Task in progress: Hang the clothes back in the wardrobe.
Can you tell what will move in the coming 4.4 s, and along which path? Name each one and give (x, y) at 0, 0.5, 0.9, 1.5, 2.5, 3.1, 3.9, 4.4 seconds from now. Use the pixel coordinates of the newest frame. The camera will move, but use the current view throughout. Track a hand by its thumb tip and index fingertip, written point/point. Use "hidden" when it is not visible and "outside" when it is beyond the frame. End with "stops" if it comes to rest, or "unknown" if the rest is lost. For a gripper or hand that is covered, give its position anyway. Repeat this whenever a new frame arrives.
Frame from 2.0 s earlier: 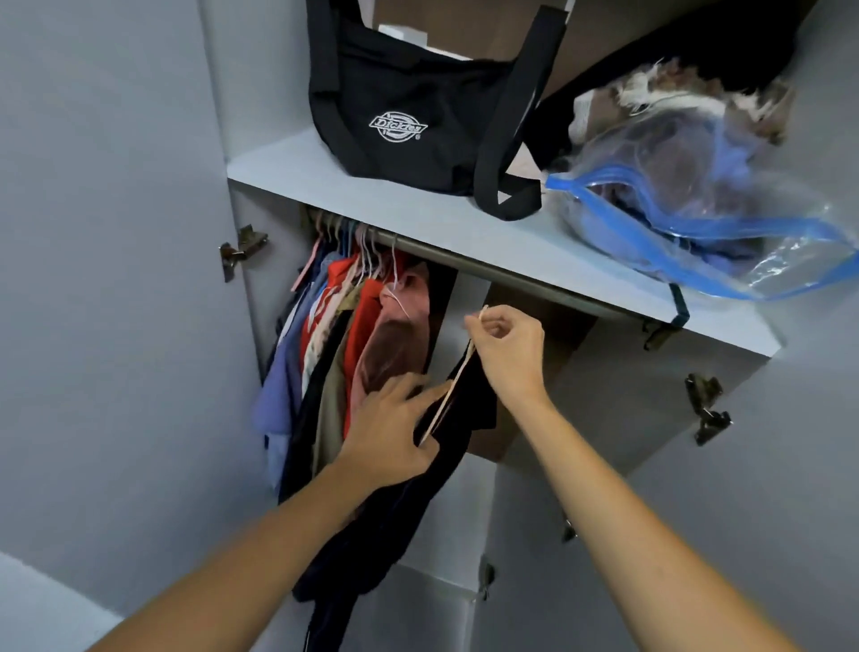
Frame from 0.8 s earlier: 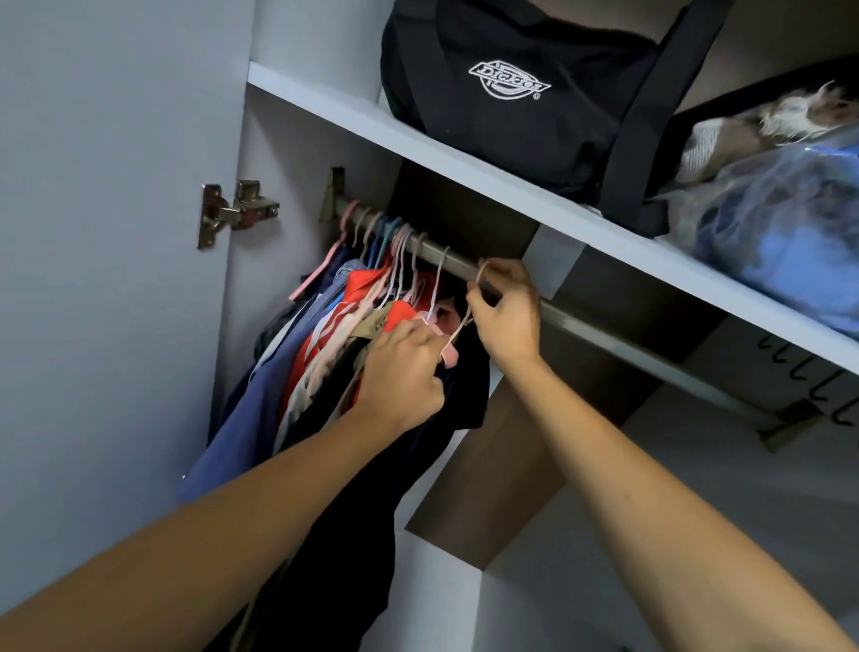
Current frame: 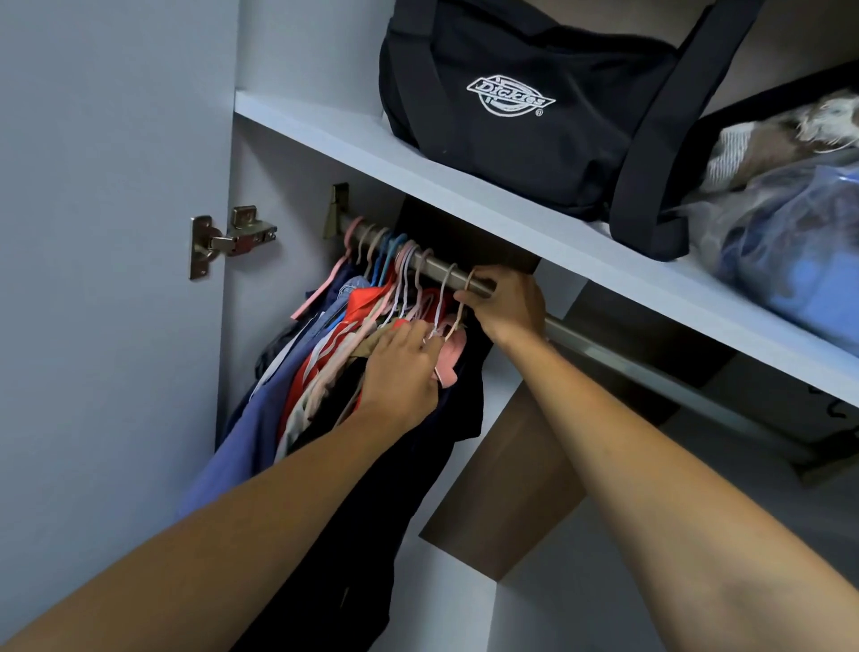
black garment on a pale hanger: (383, 491) (380, 504) (410, 601) stops
left hand: (417, 383)/(430, 350) (420, 374)/(416, 328) (286, 503)/(267, 418) unknown
right hand: (457, 292)/(472, 271) (460, 340)/(480, 310) (397, 445)/(414, 367) unknown

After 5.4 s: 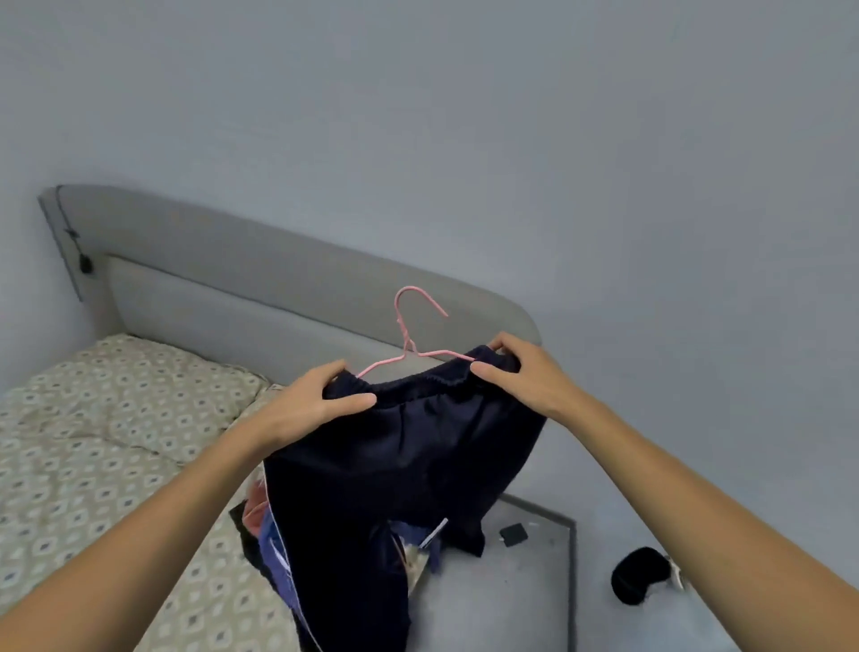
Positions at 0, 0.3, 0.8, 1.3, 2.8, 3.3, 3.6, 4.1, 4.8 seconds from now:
navy striped shorts on a pink hanger: (389, 470) (516, 522) outside outside hidden hidden hidden hidden hidden
left hand: (375, 392)/(348, 400) (563, 426)/(524, 451) outside outside unknown
right hand: (472, 363)/(486, 363) (681, 458)/(701, 456) outside outside unknown

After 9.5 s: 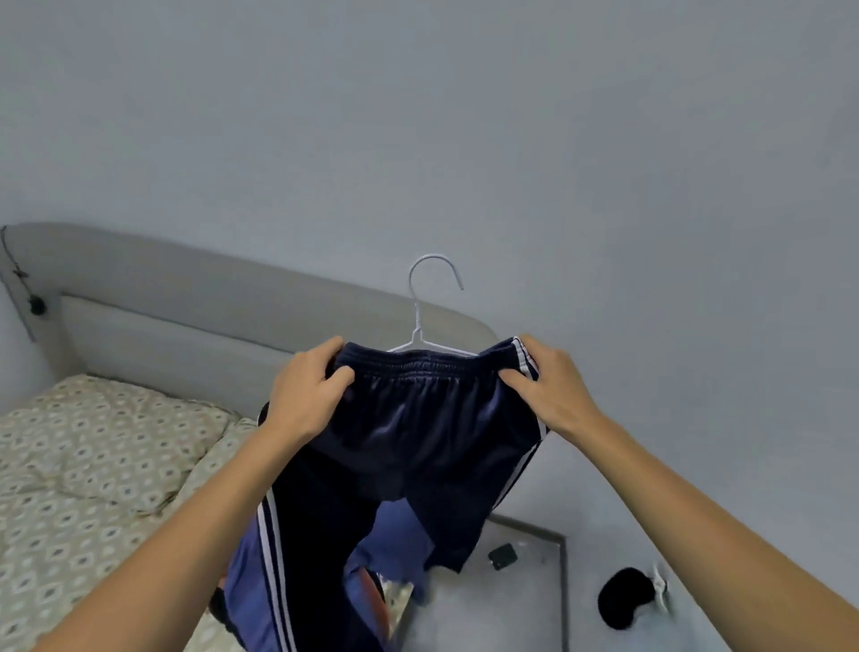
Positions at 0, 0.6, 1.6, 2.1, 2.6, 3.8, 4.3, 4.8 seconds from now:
shiny navy striped shorts on a white hanger: (396, 450) (631, 644) hidden hidden hidden hidden hidden hidden
left hand: (348, 372)/(339, 378) (676, 542)/(647, 530) unknown
right hand: (503, 373)/(501, 365) outside unknown

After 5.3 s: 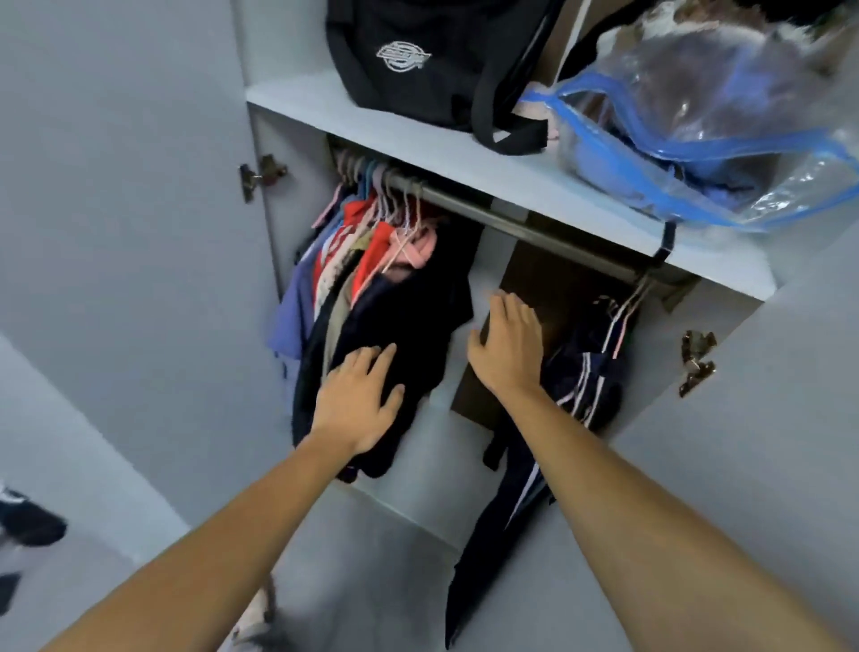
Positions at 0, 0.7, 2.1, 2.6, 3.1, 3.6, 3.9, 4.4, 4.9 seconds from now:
right hand: (473, 331)/(491, 302) outside unknown

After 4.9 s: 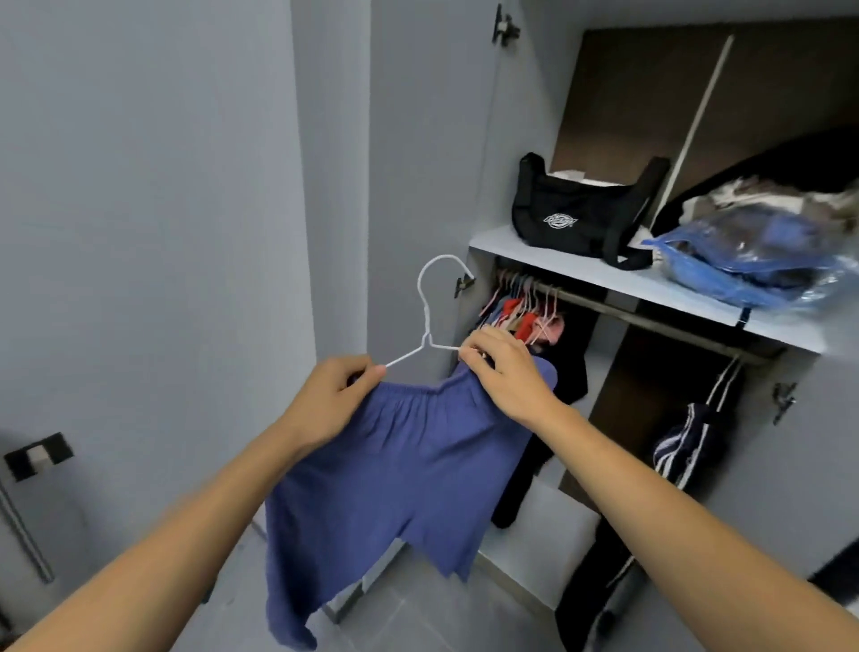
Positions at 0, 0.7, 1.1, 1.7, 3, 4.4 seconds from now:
blue shorts on a white hanger: (396, 470) (553, 482) (594, 463) (579, 427) (631, 450) (619, 470)
left hand: (383, 367)/(356, 394) (540, 411)/(529, 418) (563, 430)/(595, 419) (594, 403)/(608, 388) (673, 414)/(677, 387) (343, 486)/(324, 456)
right hand: (462, 347)/(464, 361) (564, 328)/(572, 334) (613, 338)/(619, 339) (628, 340)/(643, 319) (700, 350)/(713, 341) (392, 478)/(386, 442)

